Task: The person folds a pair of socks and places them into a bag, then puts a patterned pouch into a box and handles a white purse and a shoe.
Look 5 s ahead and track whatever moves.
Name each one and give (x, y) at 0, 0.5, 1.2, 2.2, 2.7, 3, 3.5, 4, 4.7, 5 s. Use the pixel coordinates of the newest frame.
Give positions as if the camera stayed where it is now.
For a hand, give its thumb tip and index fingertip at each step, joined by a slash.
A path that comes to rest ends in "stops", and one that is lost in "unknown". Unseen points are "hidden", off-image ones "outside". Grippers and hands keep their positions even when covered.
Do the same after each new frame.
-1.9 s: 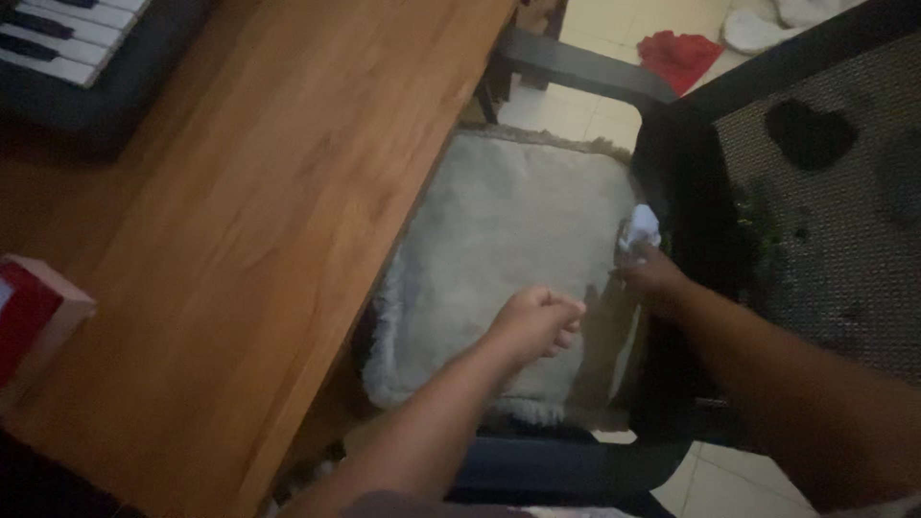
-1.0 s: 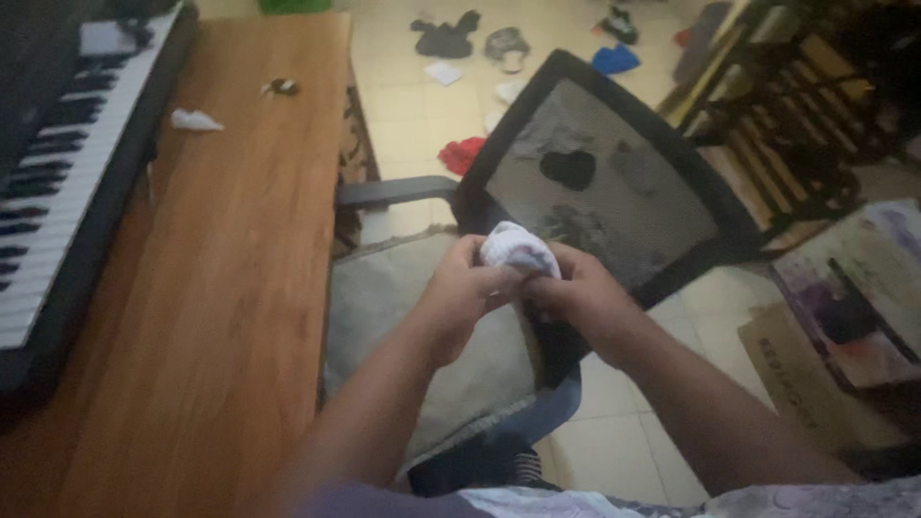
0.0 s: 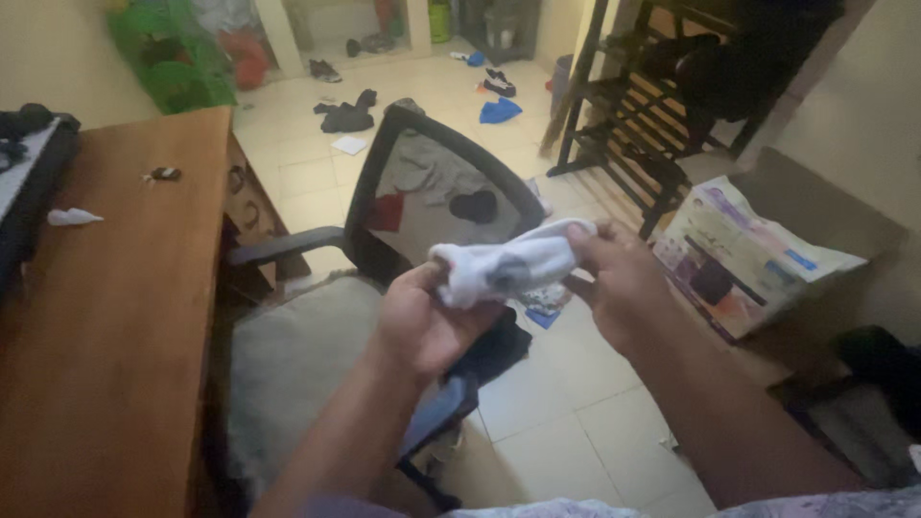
white sock with grey heel and toe: (509, 266) (575, 336) (615, 352) (532, 372) (517, 388) (538, 341) (554, 330) (594, 356) (550, 396) (560, 409)
left hand: (446, 258)/(476, 251) (566, 334)/(570, 329) (580, 349)/(594, 343) (511, 348)/(523, 333) (485, 378)/(511, 381) (465, 360)/(486, 364) (404, 345)/(429, 333) (468, 407)/(462, 398) (532, 329)/(528, 354) (494, 354)/(525, 332)
right hand: (577, 228)/(569, 229) (607, 288)/(601, 271) (675, 333)/(650, 308) (560, 382)/(546, 363) (552, 365)/(534, 374) (636, 303)/(608, 303) (699, 280)/(684, 271) (583, 245)/(566, 259) (582, 273)/(557, 284) (565, 366)/(546, 355)

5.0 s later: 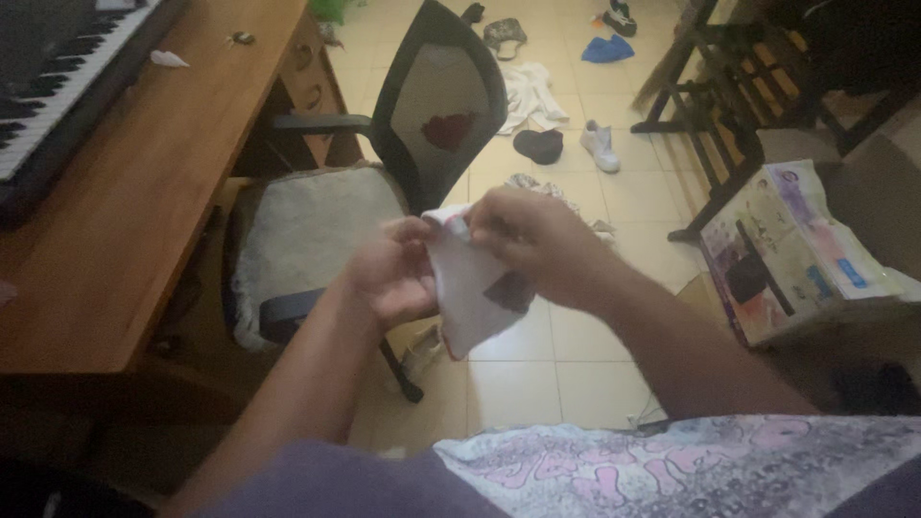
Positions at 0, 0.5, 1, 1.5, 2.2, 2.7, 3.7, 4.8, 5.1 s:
white sock with grey heel and toe: (475, 283) (448, 277) (397, 330) (298, 392) (283, 333) (114, 415) outside outside outside
left hand: (433, 217)/(476, 216) (420, 236)/(449, 222) (364, 302)/(398, 295) (276, 376)/(302, 344) (223, 390)/(252, 391) outside/(77, 414) outside outside outside
right hand: (483, 242)/(475, 231) (456, 238)/(441, 239) (412, 285)/(402, 267) (297, 318)/(282, 345) (303, 304)/(280, 292) (208, 378)/(121, 382) outside outside outside

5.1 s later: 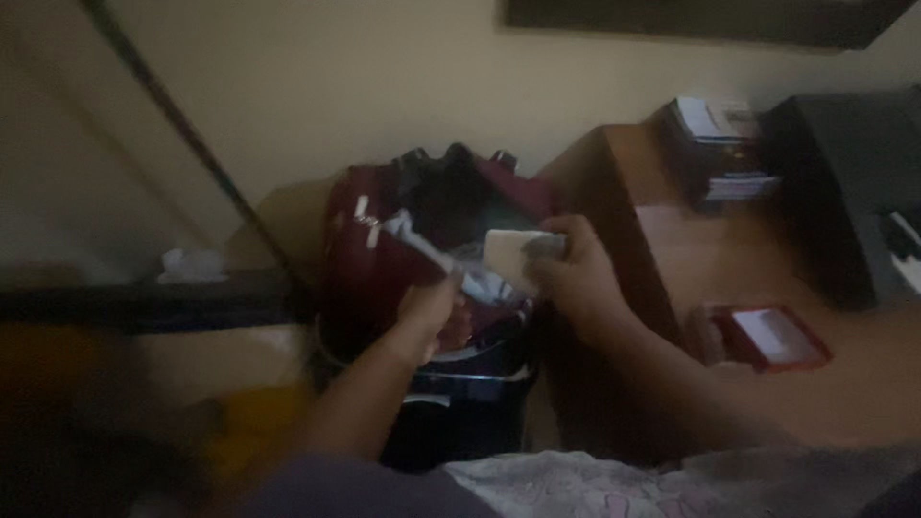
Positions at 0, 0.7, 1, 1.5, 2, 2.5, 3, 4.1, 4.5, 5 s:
maroon duffel bag: (435, 245) (440, 213) (442, 221) (433, 234) (460, 221) (460, 221) (432, 213) (459, 224) (462, 218) (444, 226)
left hand: (460, 266)/(466, 301) (449, 267)/(449, 300) (449, 298)/(450, 310) (458, 300)/(458, 293) (451, 305)/(459, 307) (395, 246)/(399, 244) (367, 203)/(347, 204) (372, 205)/(362, 219) (379, 193)/(367, 194) (407, 214)/(406, 206)
right hand: (530, 263)/(542, 227) (452, 281)/(432, 274) (456, 320)/(441, 303) (475, 328)/(465, 315) (478, 329)/(475, 318) (451, 284)/(448, 282) (391, 239)/(384, 218) (421, 207)/(427, 218) (449, 209)/(456, 221) (453, 269)/(444, 254)

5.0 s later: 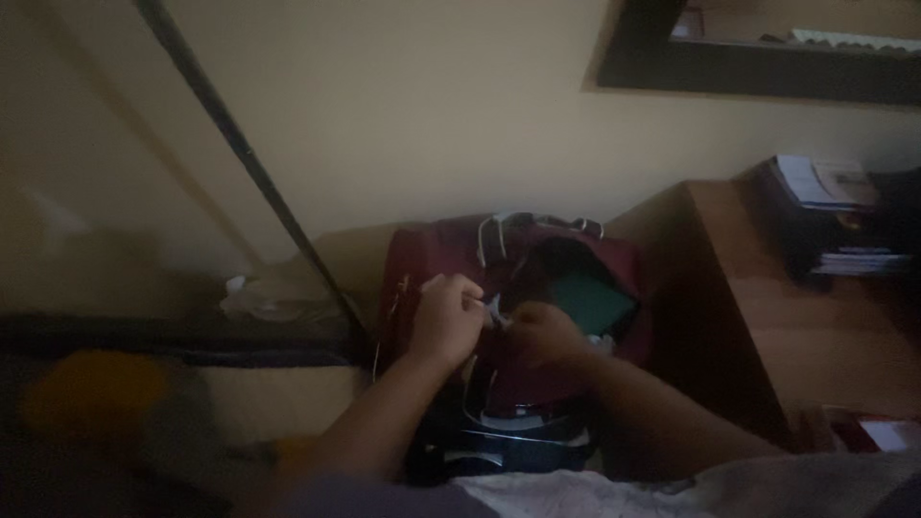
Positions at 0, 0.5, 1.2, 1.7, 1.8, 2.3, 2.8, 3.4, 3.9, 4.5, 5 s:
left hand: (476, 307)/(473, 296) (502, 288)/(522, 301) (396, 436)/(410, 428) outside outside unknown
right hand: (520, 351)/(509, 333) (525, 306)/(509, 307) (439, 490)/(420, 468) outside outside outside outside outside outside outside outside

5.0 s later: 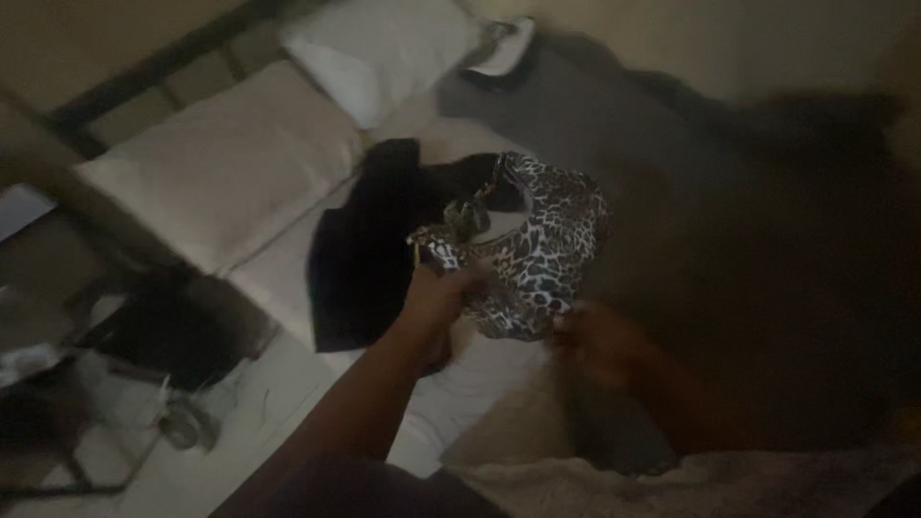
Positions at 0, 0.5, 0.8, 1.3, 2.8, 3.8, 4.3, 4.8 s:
leopard-print pouch: (530, 259) (312, 315) (114, 413) outside outside outside outside outside
left hand: (485, 268)/(478, 258) (242, 354)/(246, 327) (42, 476)/(25, 446) outside outside outside outside outside
right hand: (564, 321)/(557, 322) (353, 298)/(326, 301) (188, 383)/(181, 382) outside outside outside outside outside

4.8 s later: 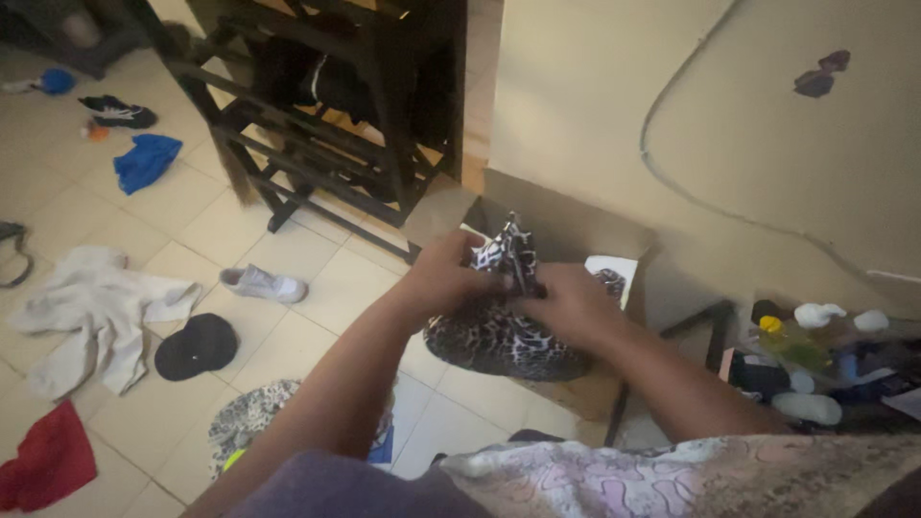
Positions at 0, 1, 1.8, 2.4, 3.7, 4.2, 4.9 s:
leopard-print pouch: (511, 317) (538, 180) (544, 223) (544, 223) (544, 223) hidden hidden
left hand: (504, 284)/(490, 252) (468, 214)/(451, 206) (475, 182)/(473, 189) (523, 179)/(528, 186) (886, 415)/(882, 433) outside unknown
right hand: (515, 307)/(515, 288) (552, 176)/(567, 179) (545, 243)/(546, 244) (531, 166)/(520, 177) outside/(897, 422) outside unknown

